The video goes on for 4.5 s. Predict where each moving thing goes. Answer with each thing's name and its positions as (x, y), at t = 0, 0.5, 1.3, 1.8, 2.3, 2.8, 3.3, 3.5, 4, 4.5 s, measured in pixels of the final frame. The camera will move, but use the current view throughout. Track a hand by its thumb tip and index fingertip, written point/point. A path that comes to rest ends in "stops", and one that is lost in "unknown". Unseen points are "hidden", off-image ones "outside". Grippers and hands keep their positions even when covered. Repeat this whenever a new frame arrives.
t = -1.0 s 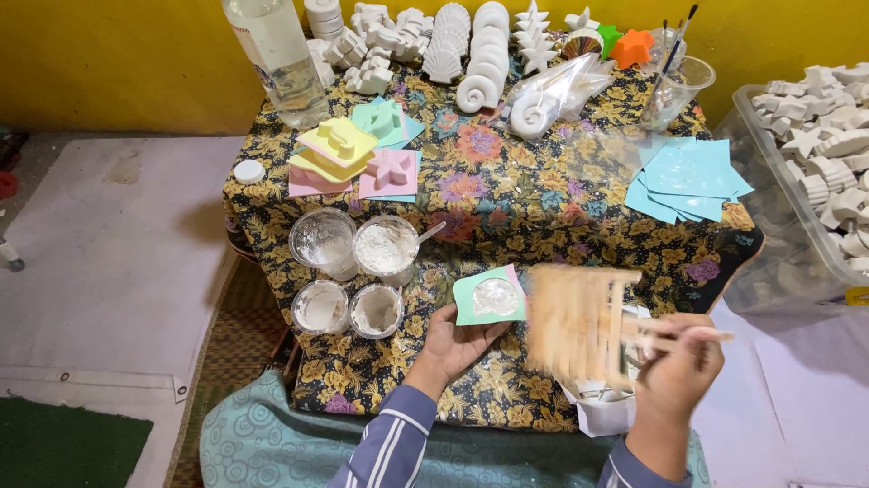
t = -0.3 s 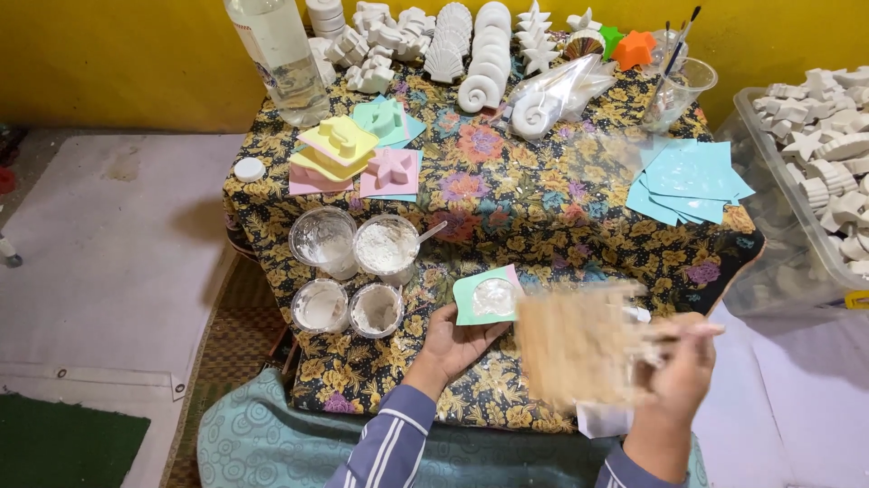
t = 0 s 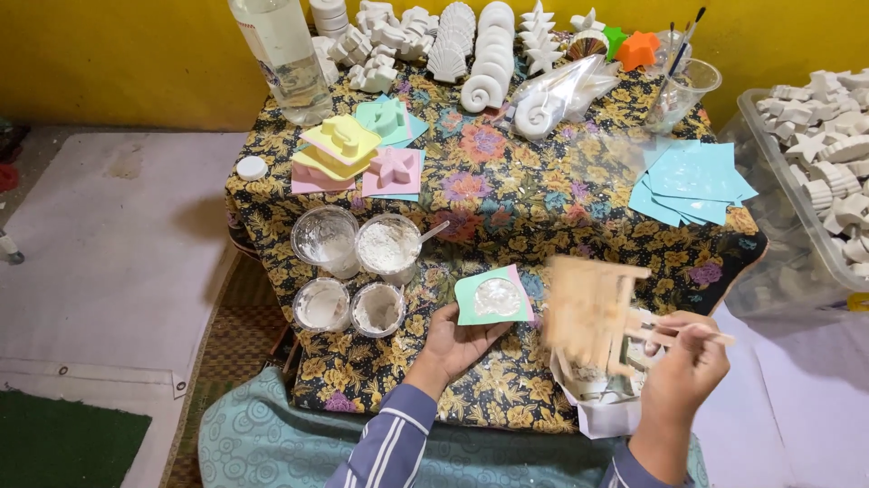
wooden popsicle-stick hand fan: (597, 317) (582, 335) (582, 321) (584, 320) (649, 397) (601, 371) (578, 332) (592, 316) (580, 317) (591, 346)
right hand: (719, 326)/(676, 329) (713, 333)/(676, 341) (708, 331)/(662, 335) (702, 329)/(657, 334) (718, 333)/(682, 346) (716, 334)/(678, 340) (693, 328)/(673, 331) (694, 324)/(651, 332) (696, 328)/(651, 333) (713, 325)/(670, 336)

